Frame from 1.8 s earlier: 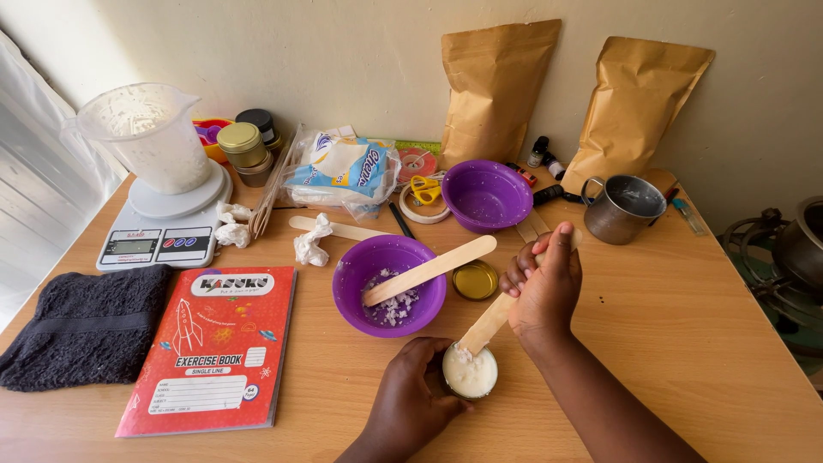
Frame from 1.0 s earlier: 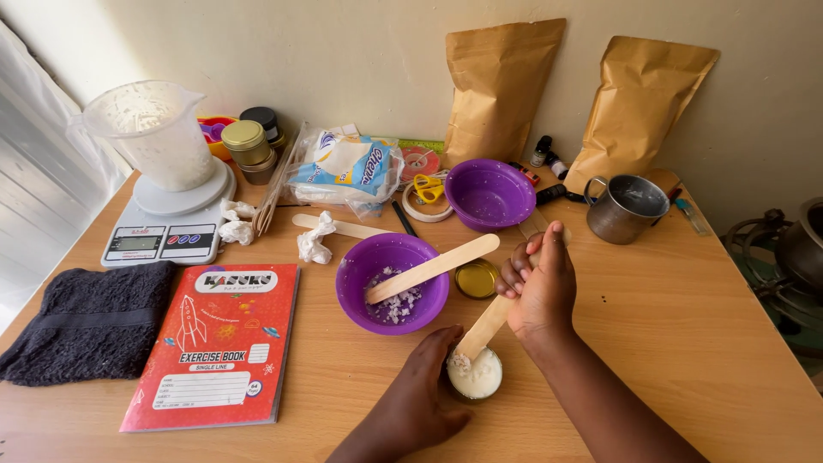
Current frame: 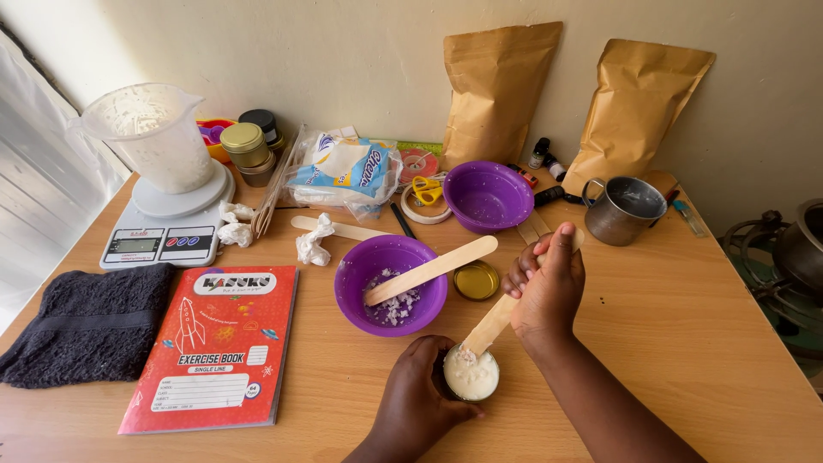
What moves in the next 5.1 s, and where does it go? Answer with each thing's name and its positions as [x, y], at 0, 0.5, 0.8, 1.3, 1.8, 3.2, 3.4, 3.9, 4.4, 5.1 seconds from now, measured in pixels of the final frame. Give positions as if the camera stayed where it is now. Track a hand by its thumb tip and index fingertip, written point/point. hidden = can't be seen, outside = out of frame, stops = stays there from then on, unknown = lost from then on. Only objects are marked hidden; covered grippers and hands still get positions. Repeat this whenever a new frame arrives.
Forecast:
wide wooden craft stick: [518, 293] [502, 301] [520, 291] [527, 291] [515, 296] [520, 292] [517, 293] [500, 301] [513, 293] [528, 293]
left hand: [487, 418]/[458, 352] [470, 420]/[468, 343] [482, 422]/[454, 337] [479, 402]/[450, 348] [473, 405]/[460, 343] [472, 403]/[452, 347] [471, 404]/[456, 351] [468, 411]/[460, 345] [489, 436]/[452, 339] [473, 404]/[450, 341]
right hand: [570, 225]/[543, 254] [545, 228]/[523, 256] [573, 225]/[543, 256] [580, 227]/[550, 258] [563, 227]/[538, 256] [572, 228]/[541, 258] [573, 229]/[541, 258] [548, 228]/[524, 257] [567, 224]/[538, 256] [582, 236]/[548, 264]

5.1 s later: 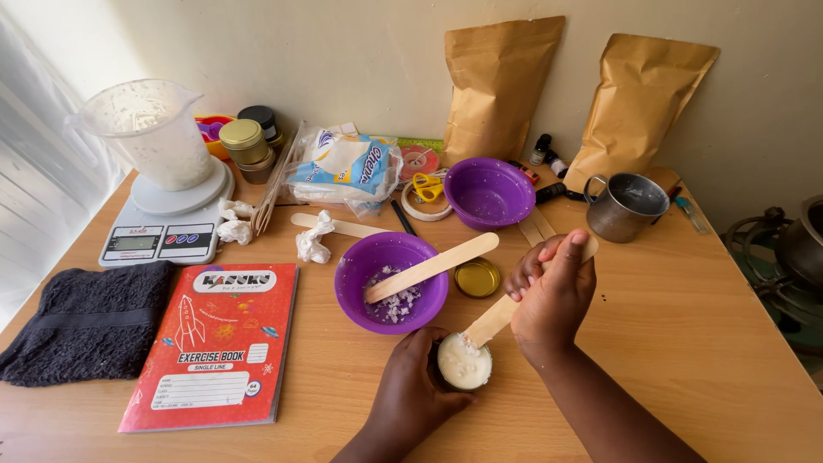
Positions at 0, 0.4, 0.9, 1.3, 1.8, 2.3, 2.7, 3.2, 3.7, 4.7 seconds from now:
small round tin of white wax: [463, 363] [465, 368] [470, 386] [472, 382] [465, 374] [466, 372] [468, 374] [472, 383] [470, 372] [470, 372]
wide wooden craft stick: [529, 291] [517, 292] [490, 302] [504, 297] [525, 298] [522, 293] [513, 293] [494, 305] [523, 291] [515, 291]
left hand: [473, 402]/[450, 339] [472, 406]/[459, 339] [458, 424]/[468, 352] [495, 448]/[456, 349] [484, 416]/[446, 354] [478, 411]/[452, 349] [476, 411]/[459, 346] [465, 421]/[469, 354] [486, 417]/[445, 356] [464, 405]/[459, 343]
right hand: [584, 233]/[548, 261] [573, 228]/[539, 256] [531, 227]/[510, 258] [552, 226]/[524, 260] [570, 238]/[539, 269] [574, 230]/[542, 260] [564, 226]/[535, 256] [530, 231]/[512, 261] [572, 225]/[542, 258] [564, 226]/[537, 255]

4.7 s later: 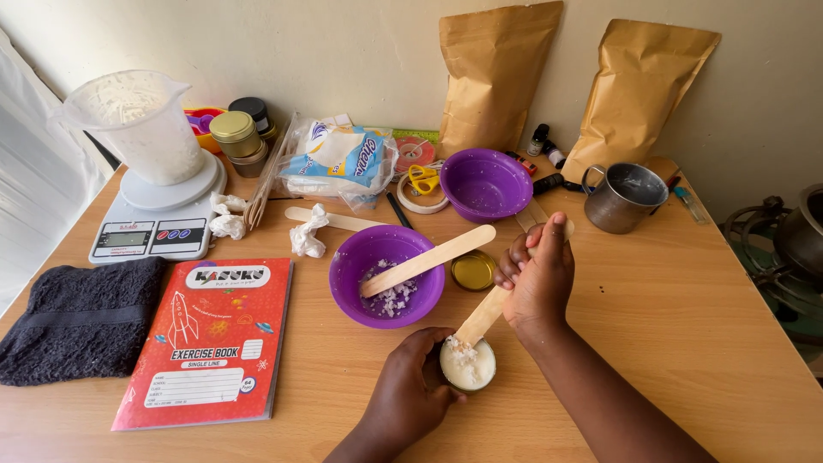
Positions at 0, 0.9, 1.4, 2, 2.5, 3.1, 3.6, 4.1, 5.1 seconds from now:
wide wooden craft stick: [512, 283] [527, 291] [521, 284] [509, 286] [493, 294] [525, 292] [518, 287] [505, 290] [527, 289]
left hand: [461, 398]/[456, 335] [482, 400]/[449, 342] [479, 402]/[450, 337] [473, 403]/[458, 336] [460, 410]/[469, 339] [475, 408]/[450, 349] [478, 414]/[451, 350] [474, 417]/[461, 346] [482, 405]/[450, 341]
right hand: [562, 216]/[534, 245] [572, 230]/[540, 262] [576, 219]/[542, 250] [560, 216]/[530, 247] [535, 217]/[515, 249] [574, 231]/[540, 262] [570, 221]/[537, 253] [553, 216]/[526, 248] [570, 226]/[539, 260]

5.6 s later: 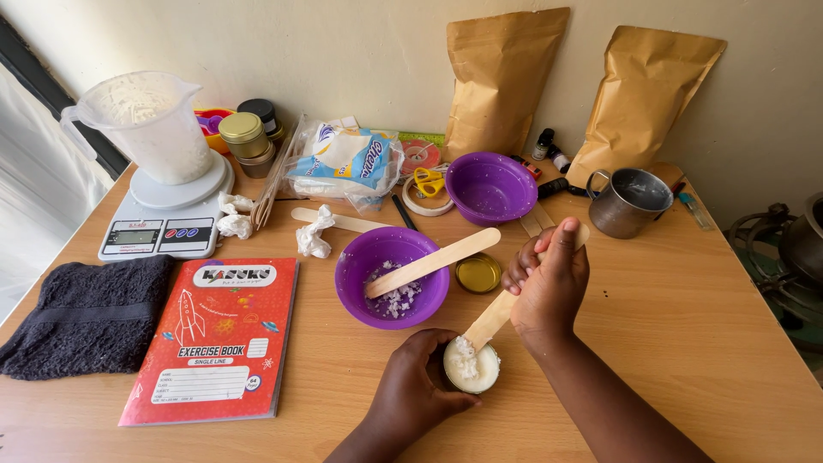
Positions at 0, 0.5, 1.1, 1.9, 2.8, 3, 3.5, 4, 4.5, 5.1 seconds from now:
wide wooden craft stick: [525, 287] [510, 289] [517, 290] [527, 288] [505, 293] [500, 297] [532, 290] [529, 289] [519, 286] [515, 290]
left hand: [481, 405]/[458, 339] [485, 410]/[464, 339] [487, 425]/[455, 332] [475, 407]/[451, 341] [459, 407]/[457, 340] [455, 406]/[469, 333] [477, 407]/[446, 346] [479, 404]/[446, 345] [478, 408]/[455, 340] [480, 400]/[467, 347]
right hand: [575, 221]/[544, 251] [553, 219]/[530, 249] [567, 221]/[536, 254] [578, 227]/[545, 258] [553, 223]/[527, 254] [547, 224]/[521, 255] [585, 228]/[549, 261] [579, 229]/[546, 259] [569, 220]/[540, 250] [541, 218]/[536, 251]

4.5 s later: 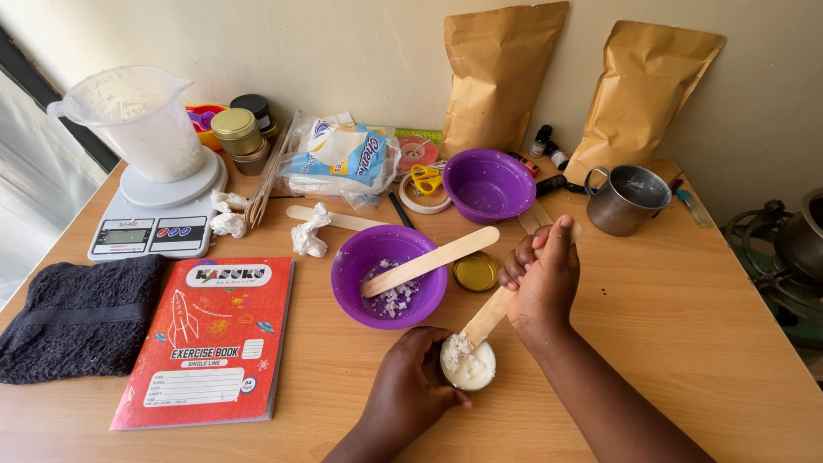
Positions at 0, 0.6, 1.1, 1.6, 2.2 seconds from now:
small round tin of white wax: [467, 363] [473, 369] [393, 247] [375, 258] [380, 257]
wide wooden craft stick: [518, 284] [515, 288] [487, 230] [469, 259] [463, 280]
left hand: [477, 407]/[454, 339] [479, 399]/[466, 345] [392, 277]/[383, 217] [359, 292]/[368, 230] [357, 290]/[372, 230]
right hand: [570, 217]/[540, 247] [541, 215]/[536, 249] [513, 198]/[469, 204] [453, 254]/[448, 257] [441, 278]/[451, 274]

